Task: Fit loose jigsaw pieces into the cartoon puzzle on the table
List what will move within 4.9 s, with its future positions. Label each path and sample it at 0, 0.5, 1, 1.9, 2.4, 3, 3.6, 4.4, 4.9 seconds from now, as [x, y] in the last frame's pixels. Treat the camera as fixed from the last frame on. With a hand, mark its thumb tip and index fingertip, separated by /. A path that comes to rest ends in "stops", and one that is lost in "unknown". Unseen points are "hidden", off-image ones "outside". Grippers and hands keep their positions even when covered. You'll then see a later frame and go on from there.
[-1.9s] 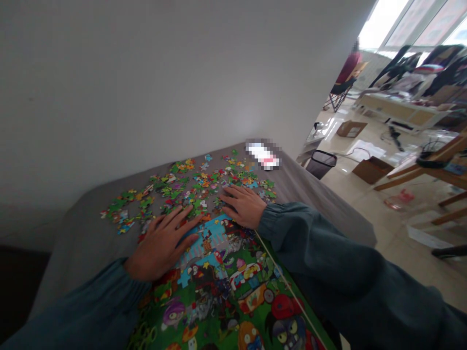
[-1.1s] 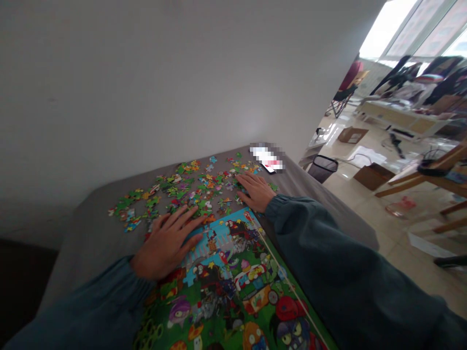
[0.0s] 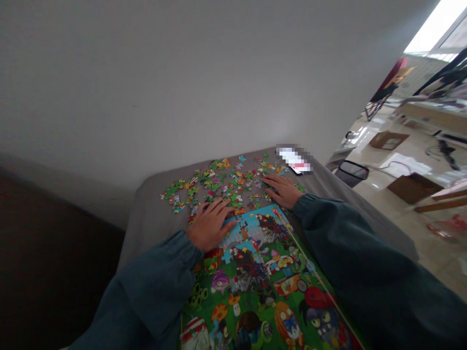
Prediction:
left hand: [236, 220]/[236, 210] [236, 219]/[235, 211] [235, 217]/[234, 204] [232, 216]/[233, 205] [229, 216]/[230, 204] [212, 189]/[210, 180] [221, 197]/[214, 185] [214, 188]/[213, 181] [209, 182]/[205, 173]

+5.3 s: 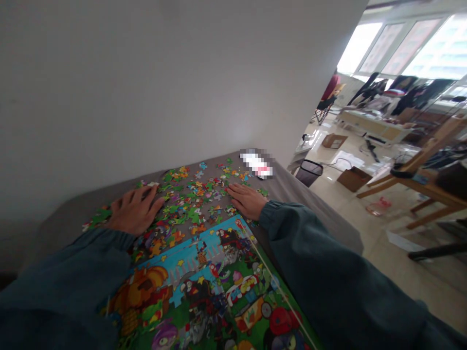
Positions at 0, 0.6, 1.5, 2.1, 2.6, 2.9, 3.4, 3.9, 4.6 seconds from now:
left hand: [160, 198]/[157, 188] [161, 199]/[160, 189] [162, 200]/[162, 192] [163, 199]/[162, 190] [163, 199]/[161, 192] [160, 200]/[163, 194] [163, 215]/[171, 205] [188, 264]/[200, 251] [191, 275]/[203, 262]
right hand: [231, 201]/[225, 190] [230, 204]/[223, 192] [226, 198]/[223, 188] [227, 199]/[225, 187] [228, 201]/[226, 189] [231, 202]/[227, 191] [230, 193]/[228, 184] [233, 189]/[230, 184] [215, 202]/[209, 190]

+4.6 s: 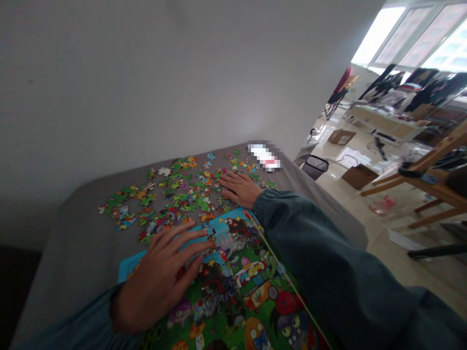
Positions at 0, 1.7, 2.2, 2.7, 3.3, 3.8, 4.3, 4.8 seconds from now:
light blue jigsaw piece: [254, 171] hidden [258, 169] [264, 191] stops
right hand: [222, 192]/[216, 180] [249, 180]/[249, 179] [257, 177]/[254, 176] [264, 199]/[264, 192] [266, 196]/[263, 192] [264, 194]/[263, 189] [256, 187]/[258, 183] [224, 227]/[212, 215]

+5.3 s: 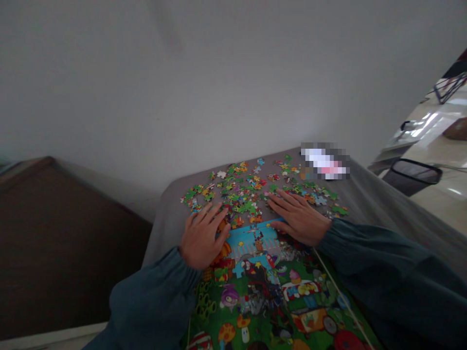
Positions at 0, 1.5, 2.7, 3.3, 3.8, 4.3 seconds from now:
left hand: [229, 224]/[228, 211] [220, 224]/[224, 215] [242, 235]/[243, 220] [237, 223]/[235, 205] [246, 231]/[245, 212] [228, 224]/[226, 208]
right hand: [269, 224]/[263, 205] [269, 239]/[262, 227] [256, 231]/[251, 218] [259, 228]/[254, 213] [254, 219]/[251, 201] [253, 228]/[245, 208]

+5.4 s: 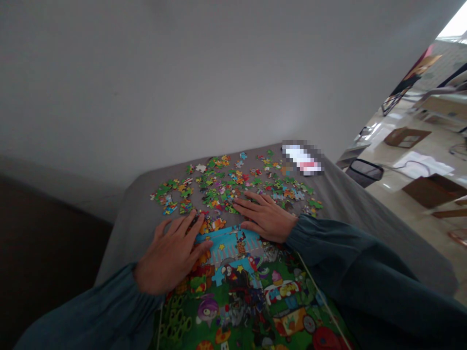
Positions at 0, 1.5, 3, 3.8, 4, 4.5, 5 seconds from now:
left hand: [211, 238]/[204, 218] [201, 231]/[192, 214] [212, 179]/[210, 167] [216, 183]/[211, 173] [216, 173]/[212, 166] [221, 176]/[219, 170] [230, 180]/[226, 168]

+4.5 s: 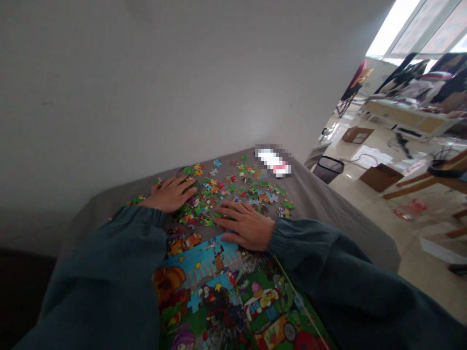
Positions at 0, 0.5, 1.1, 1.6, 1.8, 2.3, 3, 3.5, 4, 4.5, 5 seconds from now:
left hand: [196, 188]/[194, 181] [205, 192]/[201, 179] [217, 206]/[219, 194] [223, 219]/[222, 205] [228, 211]/[225, 200] [213, 190]/[213, 185] [215, 195]/[216, 186] [211, 193]/[211, 185] [195, 203]/[205, 203] [198, 206]/[209, 196] [205, 207]/[206, 198]
right hand: [219, 241]/[213, 223] [223, 234]/[217, 218] [224, 233]/[219, 217] [232, 217]/[226, 204] [234, 213]/[230, 200] [237, 210]/[232, 202] [237, 211]/[233, 201] [237, 213]/[233, 200] [239, 213]/[233, 200] [239, 213]/[233, 201] [233, 225]/[224, 208]

